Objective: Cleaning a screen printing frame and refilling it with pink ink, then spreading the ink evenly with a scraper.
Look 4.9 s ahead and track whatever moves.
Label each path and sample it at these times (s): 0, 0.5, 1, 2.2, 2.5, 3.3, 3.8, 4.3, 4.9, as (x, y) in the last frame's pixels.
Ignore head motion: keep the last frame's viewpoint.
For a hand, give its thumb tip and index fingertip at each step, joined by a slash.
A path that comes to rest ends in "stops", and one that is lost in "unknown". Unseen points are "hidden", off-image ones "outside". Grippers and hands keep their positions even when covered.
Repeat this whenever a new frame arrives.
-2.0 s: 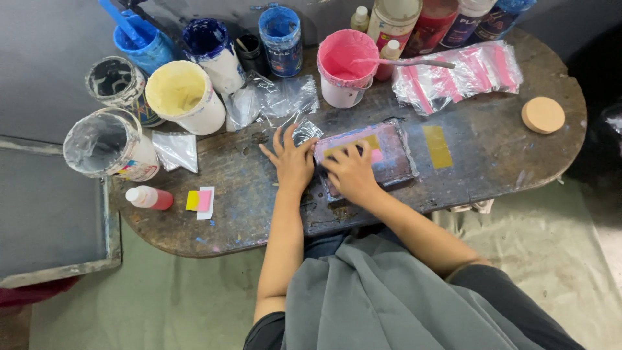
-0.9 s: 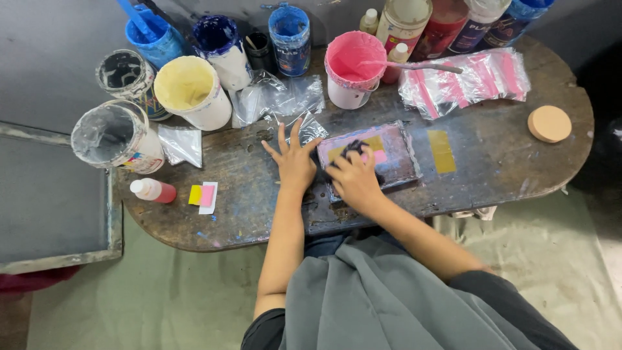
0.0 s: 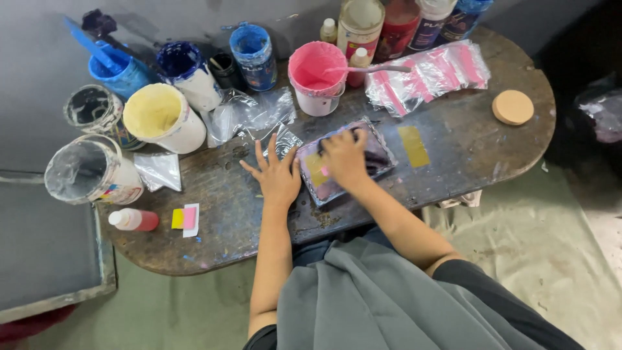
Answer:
small blue screen printing frame: (345, 161) (339, 162) (343, 162) (265, 197) (246, 214) (227, 196) stops
black cleaning rag: (340, 143) (381, 138) (453, 154) (481, 134) stops
clear plastic strip: (283, 142) (283, 142) (283, 142) (283, 142) (283, 142) (279, 139) (311, 162) (368, 182) (350, 166)
left hand: (298, 160)/(297, 150) (295, 158)/(293, 151) (295, 159)/(292, 151) (221, 251)/(205, 238) (244, 284)/(230, 267) (255, 245)/(252, 232) (321, 186)/(317, 177) (356, 181)/(352, 178) (299, 173)/(291, 156)
right hand: (325, 153)/(324, 145) (374, 149)/(373, 141) (463, 138)/(470, 131) (311, 165)/(297, 165) (253, 160)/(249, 168) (285, 150)/(283, 149) (340, 177)/(339, 175) (399, 147)/(396, 151) (400, 142)/(405, 128)

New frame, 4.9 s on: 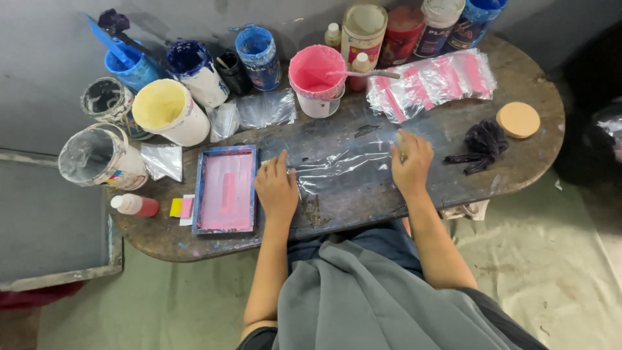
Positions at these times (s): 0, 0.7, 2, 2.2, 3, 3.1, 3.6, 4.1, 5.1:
clear plastic strip: (343, 167) (341, 165) (342, 165) (339, 162) (334, 151) (334, 153) (334, 164) (335, 165) (339, 167)
left hand: (291, 171)/(284, 154) (291, 183)/(282, 167) (283, 182)/(286, 190) (278, 184)/(285, 190) (294, 180)/(294, 175) (292, 183)/(294, 180) (293, 191)/(290, 175) (296, 190)/(292, 176) (301, 193)/(291, 175)
right hand: (394, 146)/(399, 133) (397, 147)/(391, 140) (402, 148)/(401, 146) (404, 156)/(395, 157) (380, 156)/(377, 148) (381, 158)/(376, 149) (388, 153)/(383, 146) (396, 157)/(395, 149) (397, 158)/(396, 149)

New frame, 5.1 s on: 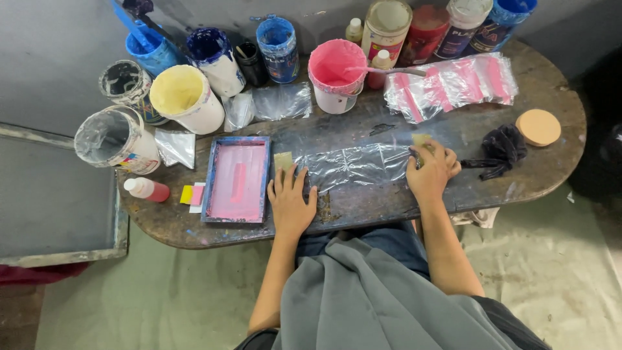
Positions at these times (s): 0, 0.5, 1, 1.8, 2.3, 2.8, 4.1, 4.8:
left hand: (314, 188)/(305, 170) (316, 184)/(305, 163) (344, 182)/(329, 158) (325, 180)/(305, 159) (324, 181)/(303, 159) (320, 178)/(295, 158) (316, 181)/(297, 162) (300, 187)/(302, 167)
right hand: (412, 160)/(412, 151) (411, 152)/(413, 140) (354, 173)/(358, 149) (384, 155)/(406, 127) (333, 177)/(334, 151) (380, 162)/(388, 139) (382, 161)/(389, 140) (387, 161)/(391, 140)

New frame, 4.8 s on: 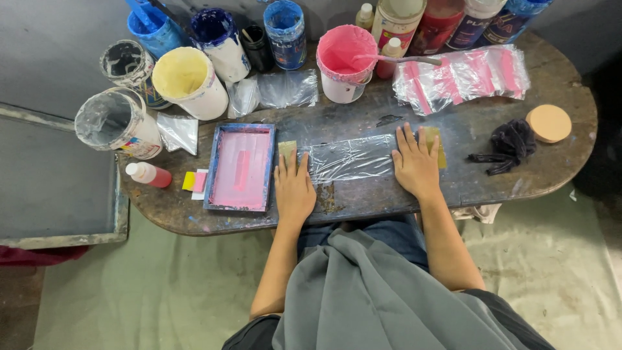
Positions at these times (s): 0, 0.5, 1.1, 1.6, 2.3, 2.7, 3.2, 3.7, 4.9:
small blue screen printing frame: (240, 167) (240, 167) (240, 167) (240, 167) (240, 167) (242, 168) (247, 164) (305, 156) (315, 163)
clear plastic strip: (355, 158) (357, 158) (363, 155) (359, 156) (358, 158) (379, 152) stops
left hand: (304, 175)/(307, 155) (304, 173)/(311, 155) (305, 175)/(311, 157) (302, 177)/(307, 156) (308, 176)/(310, 158) (236, 186)/(232, 170) (211, 211)/(201, 197) (275, 208)/(268, 189) (276, 143)/(273, 132)
right hand: (393, 151)/(398, 130) (394, 152)/(399, 131) (432, 146)/(425, 132) (426, 150)/(418, 137) (422, 150)/(419, 137) (341, 176)/(334, 160) (268, 203)/(267, 173) (330, 196)/(339, 162) (343, 146)/(341, 129)

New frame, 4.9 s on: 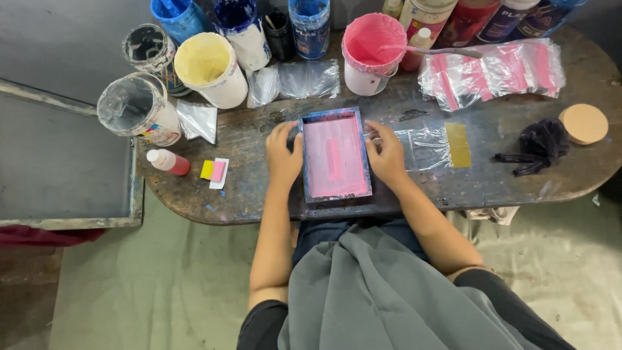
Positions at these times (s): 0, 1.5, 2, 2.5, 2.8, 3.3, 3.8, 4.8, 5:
small blue screen printing frame: (334, 156) (323, 162) (330, 160) stops
left hand: (299, 135)/(297, 123) (281, 140)/(284, 134) (292, 139)/(293, 132) (298, 142)/(296, 132) stops
right hand: (367, 139)/(366, 122) (357, 158)/(352, 141) (364, 152)/(360, 139) stops

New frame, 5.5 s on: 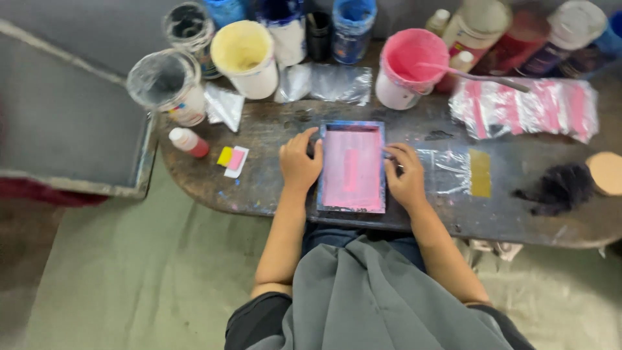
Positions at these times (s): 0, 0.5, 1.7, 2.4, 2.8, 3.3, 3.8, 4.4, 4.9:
white bucket of pink ink: (410, 68) (410, 68) (409, 69) (412, 69) (399, 71) (339, 78) (320, 93) (325, 93) (327, 92)
long ink-covered stirring spatula: (473, 77) (473, 77) (463, 75) (472, 78) (460, 83) (401, 94) (378, 111) (384, 101) (403, 93)
left hand: (319, 143)/(317, 131) (234, 184)/(232, 174) (397, 107)/(387, 66) (407, 109)/(393, 60) (385, 106)/(375, 53) (343, 104)/(309, 62) (316, 100)/(291, 74) (320, 99)/(297, 74) (324, 101)/(300, 73)
right hand: (386, 160)/(383, 150) (408, 141)/(403, 134) (480, 74)/(474, 72) (489, 77)/(485, 74) (478, 84)/(476, 81) (410, 101)/(413, 101) (392, 113)/(391, 115) (412, 96)/(409, 99) (447, 87)/(442, 89)

